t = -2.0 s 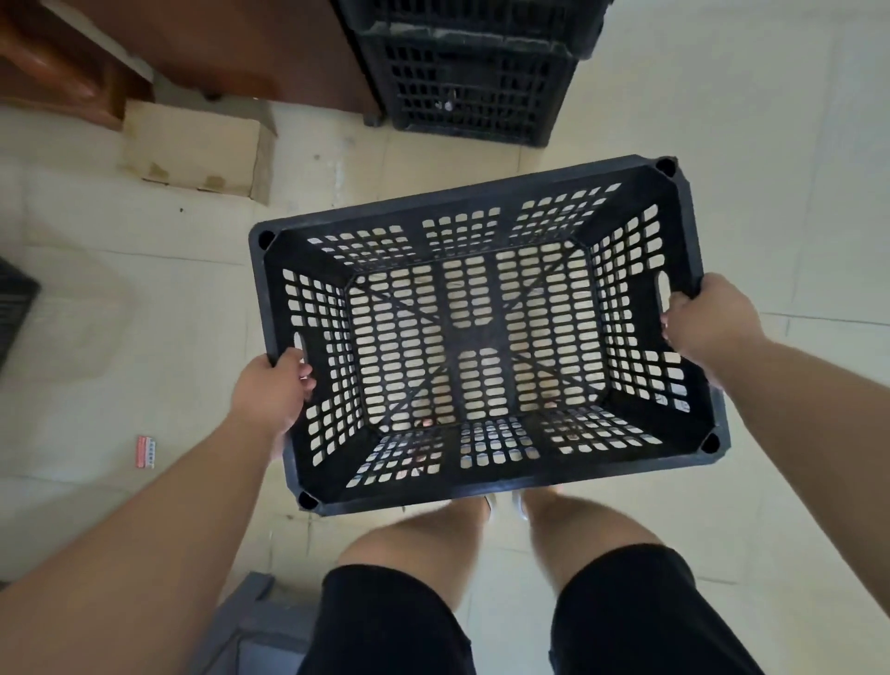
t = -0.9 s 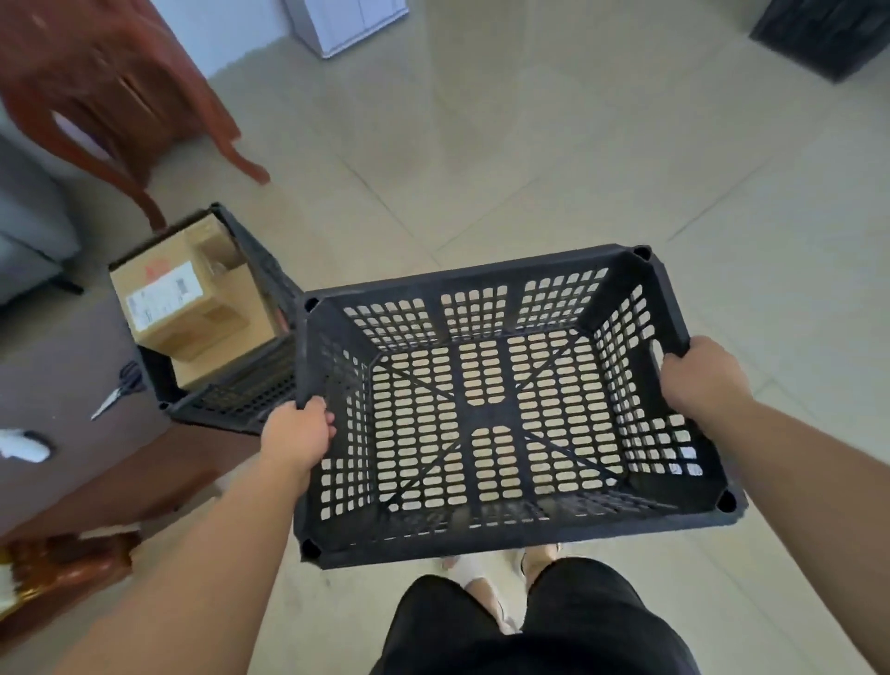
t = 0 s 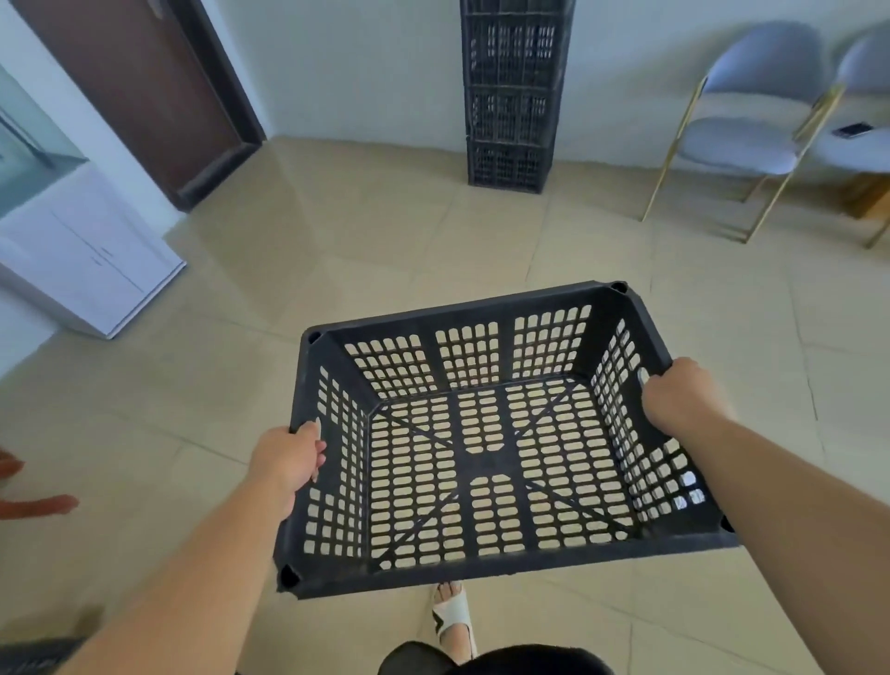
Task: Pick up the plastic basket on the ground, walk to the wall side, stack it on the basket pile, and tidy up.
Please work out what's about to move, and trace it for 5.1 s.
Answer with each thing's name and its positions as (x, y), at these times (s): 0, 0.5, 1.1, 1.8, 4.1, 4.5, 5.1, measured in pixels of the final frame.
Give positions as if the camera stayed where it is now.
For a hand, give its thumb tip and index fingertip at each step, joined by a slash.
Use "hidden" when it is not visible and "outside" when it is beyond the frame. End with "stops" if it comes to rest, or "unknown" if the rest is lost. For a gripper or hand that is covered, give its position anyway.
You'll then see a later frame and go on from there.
black plastic basket: (489, 440) (497, 275) (478, 146) (459, 59) hidden outside outside
left hand: (308, 425)/(316, 444) (359, 231)/(365, 249) (368, 115)/(372, 132) (384, 22)/(386, 36) unknown
right hand: (660, 383)/(669, 380) (661, 248)/(669, 253) (598, 106)/(598, 112) (553, 36)/(549, 41) unknown

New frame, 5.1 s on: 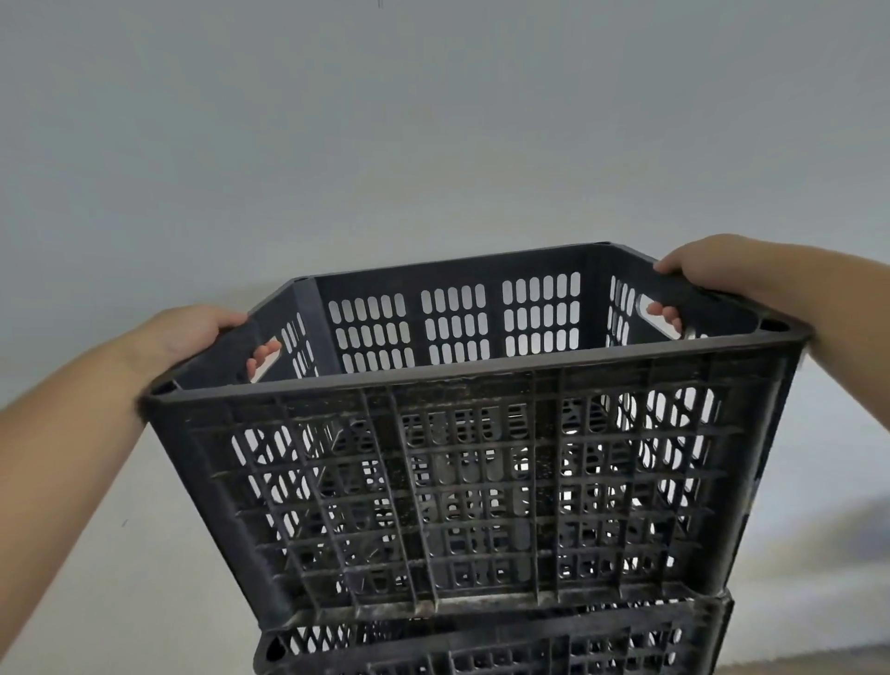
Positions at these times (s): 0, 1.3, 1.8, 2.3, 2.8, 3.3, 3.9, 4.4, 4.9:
black plastic basket: (476, 438) (487, 473) (490, 461) (490, 474) (485, 478) (480, 482) (488, 522) (488, 512) (487, 485)
left hand: (255, 319)/(261, 343) (217, 465)/(260, 465) (255, 499)/(253, 494) (241, 530)/(236, 510) (242, 531)/(234, 512) (242, 533)/(236, 517) (205, 523)/(98, 484) (415, 356)/(396, 315) (416, 351)/(394, 409)
right hand: (658, 269)/(659, 294) (766, 396)/(793, 358) (689, 468)/(713, 450) (694, 480)/(720, 466) (705, 483)/(724, 467) (703, 482)/(727, 473) (798, 387)/(876, 342) (541, 294)/(581, 359) (546, 333)/(588, 381)

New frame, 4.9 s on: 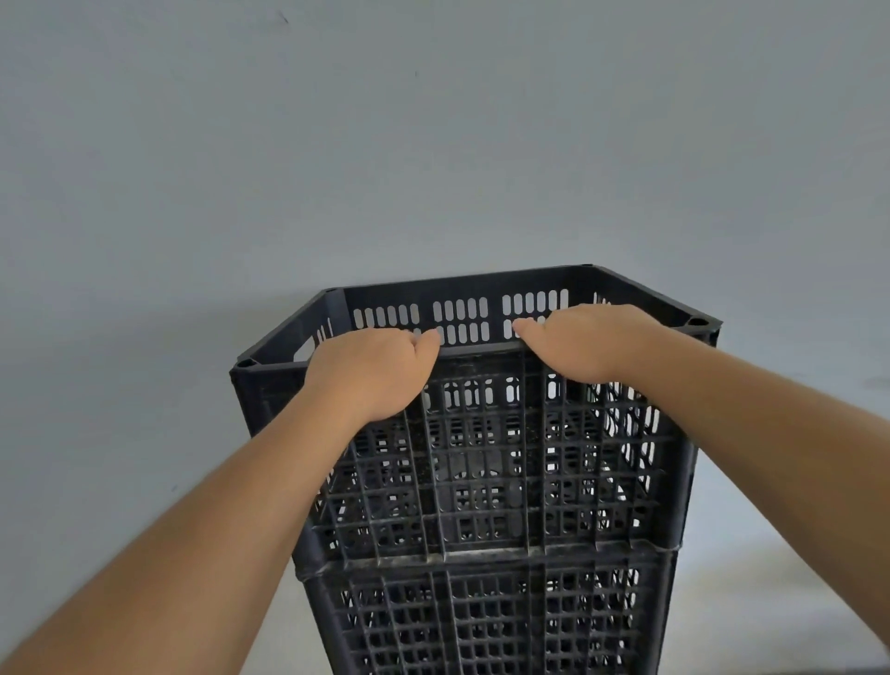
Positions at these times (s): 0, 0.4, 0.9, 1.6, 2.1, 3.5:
black plastic basket: (478, 420) (482, 422) (484, 415) (464, 384) (467, 385) (463, 395)
left hand: (433, 322)/(415, 367) (441, 329)/(428, 323) (371, 293)/(362, 279) (359, 310)/(361, 306) (367, 323)/(359, 304) (439, 300)/(437, 268)
right hand: (522, 315)/(556, 354) (517, 314)/(528, 332) (547, 262)/(554, 265) (565, 300)/(577, 281) (556, 294)/(570, 278) (483, 293)/(481, 274)

